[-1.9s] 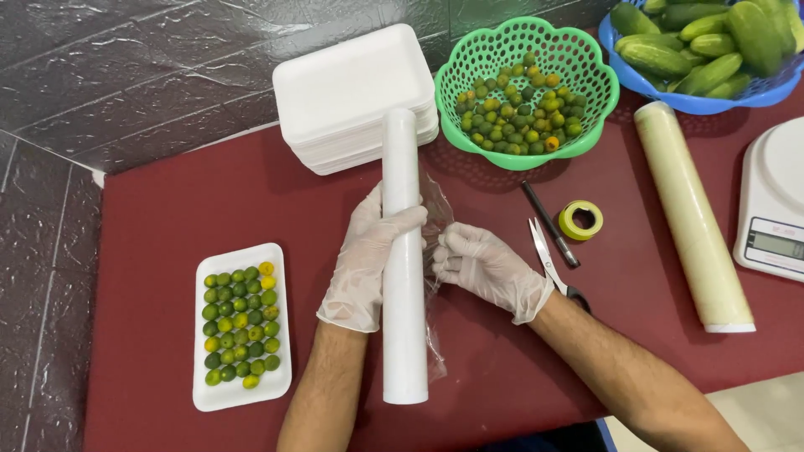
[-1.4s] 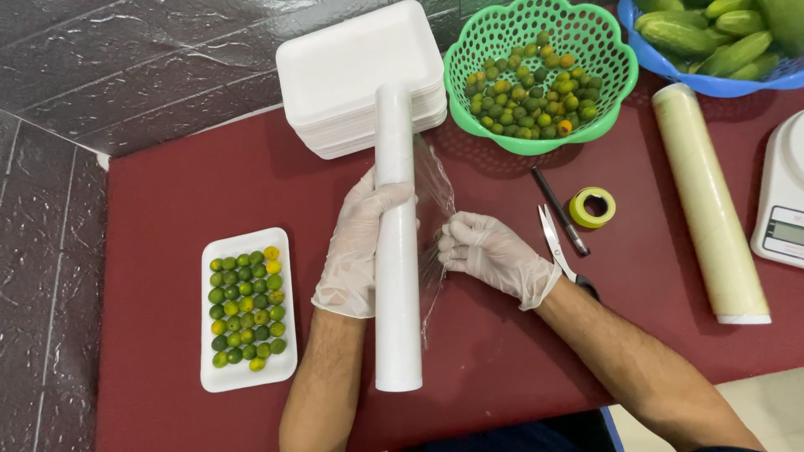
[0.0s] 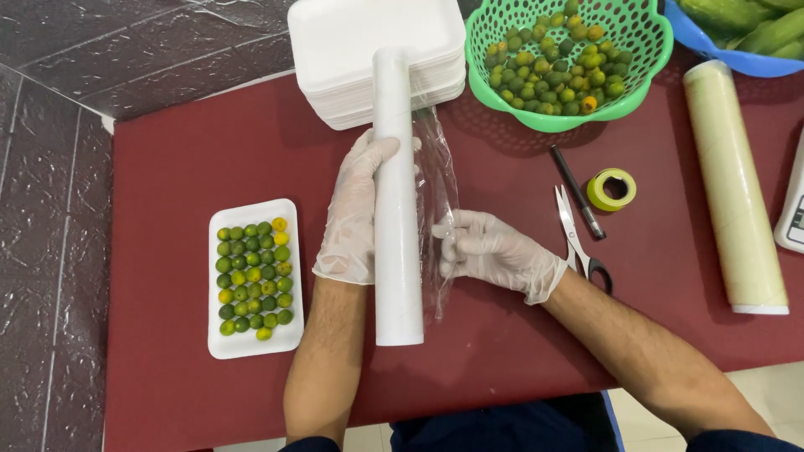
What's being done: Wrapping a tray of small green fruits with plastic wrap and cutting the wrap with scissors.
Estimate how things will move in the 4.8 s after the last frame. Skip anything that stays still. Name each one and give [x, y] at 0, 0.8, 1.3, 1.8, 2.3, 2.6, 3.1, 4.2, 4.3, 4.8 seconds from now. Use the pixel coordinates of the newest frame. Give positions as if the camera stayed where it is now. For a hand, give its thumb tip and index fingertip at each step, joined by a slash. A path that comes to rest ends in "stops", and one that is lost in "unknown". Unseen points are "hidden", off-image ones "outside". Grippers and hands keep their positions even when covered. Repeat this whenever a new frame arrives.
white plastic wrap roll: [396, 197] [381, 190] [372, 190] [380, 197] [427, 223] [443, 232] [436, 230] [431, 224] [437, 224] [445, 205]
left hand: [405, 143]/[399, 123] [399, 147]/[382, 120] [390, 142]/[375, 121] [404, 152]/[391, 130] [459, 186]/[447, 152] [490, 190]/[480, 151] [476, 193]/[467, 154] [461, 186]/[455, 145] [469, 184]/[462, 144] [468, 163]/[453, 134]
right hand: [457, 244]/[442, 233] [453, 250]/[446, 248] [440, 253]/[442, 250] [442, 231]/[429, 221] [482, 167]/[470, 160] [489, 158]/[486, 155] [507, 146]/[498, 152] [508, 150]/[495, 152] [525, 138]/[497, 152] [534, 158]/[471, 174]

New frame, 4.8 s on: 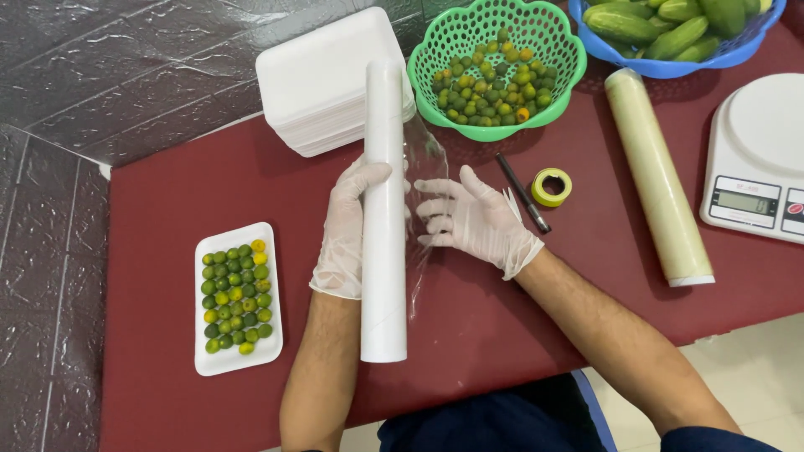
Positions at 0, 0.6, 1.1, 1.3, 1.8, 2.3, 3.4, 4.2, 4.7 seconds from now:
white plastic wrap roll: [384, 211] [389, 221] [398, 237] stops
left hand: [393, 172]/[388, 151] [392, 188]/[396, 183] [401, 204]/[381, 194] [407, 207]/[381, 192] [411, 209]/[373, 190] stops
right hand: [465, 165]/[418, 185] [449, 200]/[436, 193] [443, 221]/[455, 196] [458, 211]/[462, 194] [443, 183]/[424, 161] [443, 199]/[428, 168] [444, 225]/[431, 181] [435, 186]/[419, 154] [429, 206]/[419, 169]

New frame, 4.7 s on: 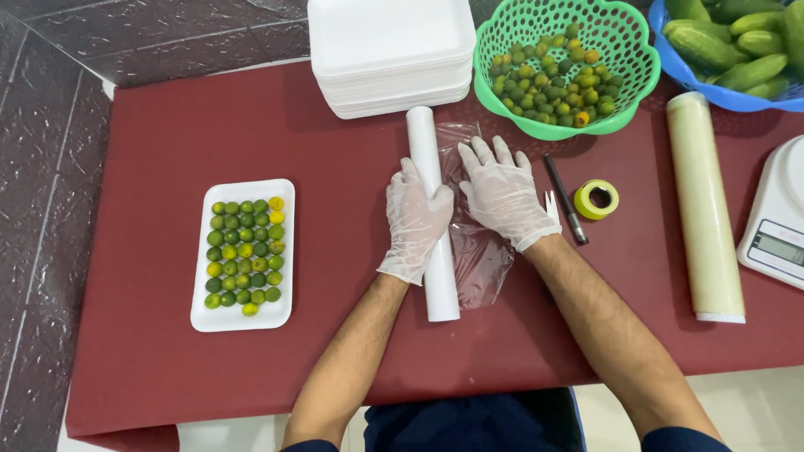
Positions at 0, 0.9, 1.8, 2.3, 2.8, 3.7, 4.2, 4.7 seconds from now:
white plastic wrap roll: [432, 213] [431, 215] [420, 215] [415, 215] [409, 215] [393, 219] [383, 220] [373, 222]
left hand: [442, 190]/[404, 159] [442, 190]/[406, 152] [443, 190]/[432, 160] [424, 200]/[438, 173] [429, 206]/[423, 174] [417, 221]/[408, 188] [388, 219]/[404, 197] [399, 222]/[385, 200]
right hand: [466, 190]/[463, 149] [447, 171]/[441, 148] [437, 198]/[431, 163] stops

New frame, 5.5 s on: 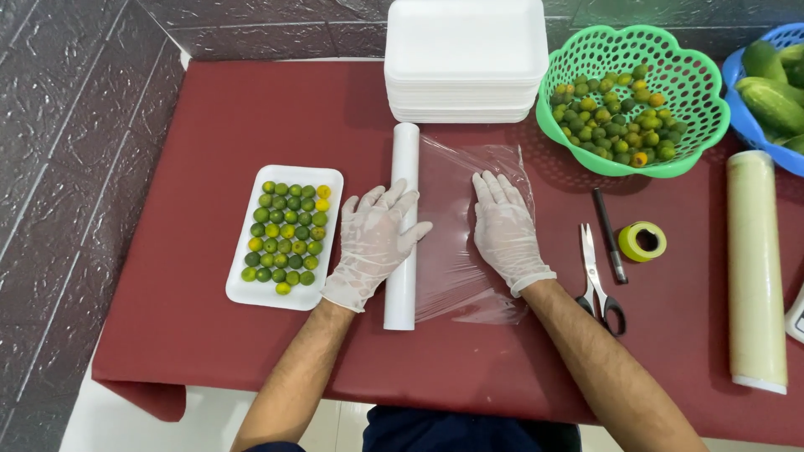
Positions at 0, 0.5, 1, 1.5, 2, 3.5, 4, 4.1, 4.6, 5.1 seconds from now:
white plastic wrap roll: [403, 226] [392, 227] [382, 226] [374, 225] [364, 225] [348, 225] [350, 225] [349, 225] [356, 224] [360, 225]
left hand: [428, 227]/[415, 194] [400, 223]/[420, 195] [407, 227]/[399, 202] [383, 223]/[397, 203] [384, 221]/[377, 199] [360, 218]/[366, 195] [367, 217]/[369, 190] [373, 216]/[376, 185] [383, 217]/[383, 189] [386, 220]/[387, 184]
right hand: [480, 208]/[476, 177] [480, 209]/[476, 177] [481, 209]/[476, 176] [481, 208]/[475, 177] [481, 208]/[475, 176] [482, 208]/[476, 176] [493, 180]/[489, 150] [493, 182]/[488, 152] [515, 181]/[510, 153] [512, 204]/[510, 167]

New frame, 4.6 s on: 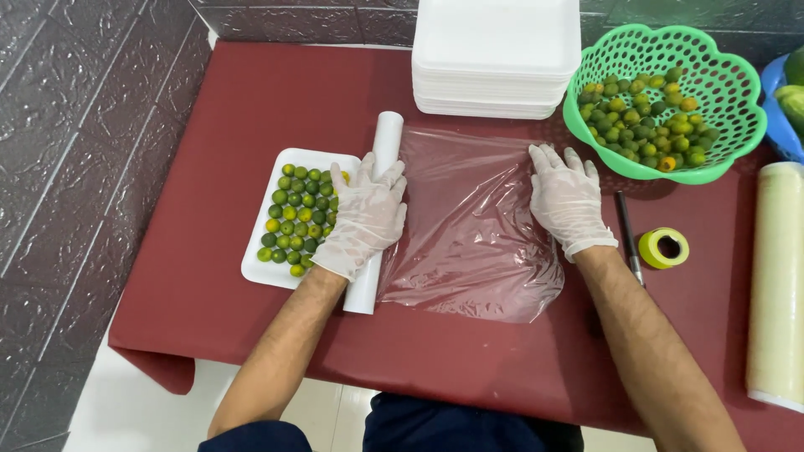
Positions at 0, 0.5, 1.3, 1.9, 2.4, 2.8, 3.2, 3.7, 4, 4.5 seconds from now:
left hand: [401, 207]/[403, 180] [404, 210]/[407, 174] [407, 214]/[409, 180] [417, 219]/[419, 181] [421, 221]/[419, 182] [435, 217]/[421, 174] stops
right hand: [537, 180]/[534, 151] [532, 202]/[533, 165] [534, 308]/[527, 241] [509, 251]/[512, 196] [509, 236]/[521, 186] [511, 209]/[528, 164] [521, 208]/[546, 160] [525, 218]/[545, 169] [528, 218]/[549, 169] [524, 236]/[539, 182]

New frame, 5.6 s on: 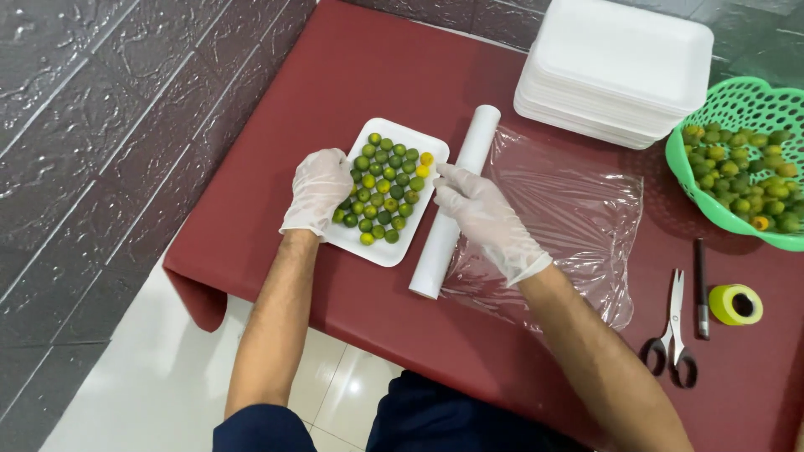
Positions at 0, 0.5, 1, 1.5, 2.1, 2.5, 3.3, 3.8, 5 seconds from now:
white foam tray of small green fruits: [383, 191] [376, 191] [364, 189] [367, 181] [471, 174] [544, 189] [591, 225] stops
left hand: [344, 167]/[349, 167] [339, 171]/[341, 168] [326, 166]/[330, 165] [324, 155]/[331, 153] [419, 147]/[421, 144] [484, 161]/[484, 160] [536, 199]/[533, 196] [532, 202]/[529, 200] [533, 205]/[528, 202]
right hand: [438, 189]/[438, 168] [402, 193]/[415, 166] [394, 193]/[416, 169] [403, 184]/[421, 157] [536, 179]/[542, 154] [618, 197]/[618, 174] [674, 239]/[667, 215] [670, 244]/[664, 221] [672, 243]/[666, 221]

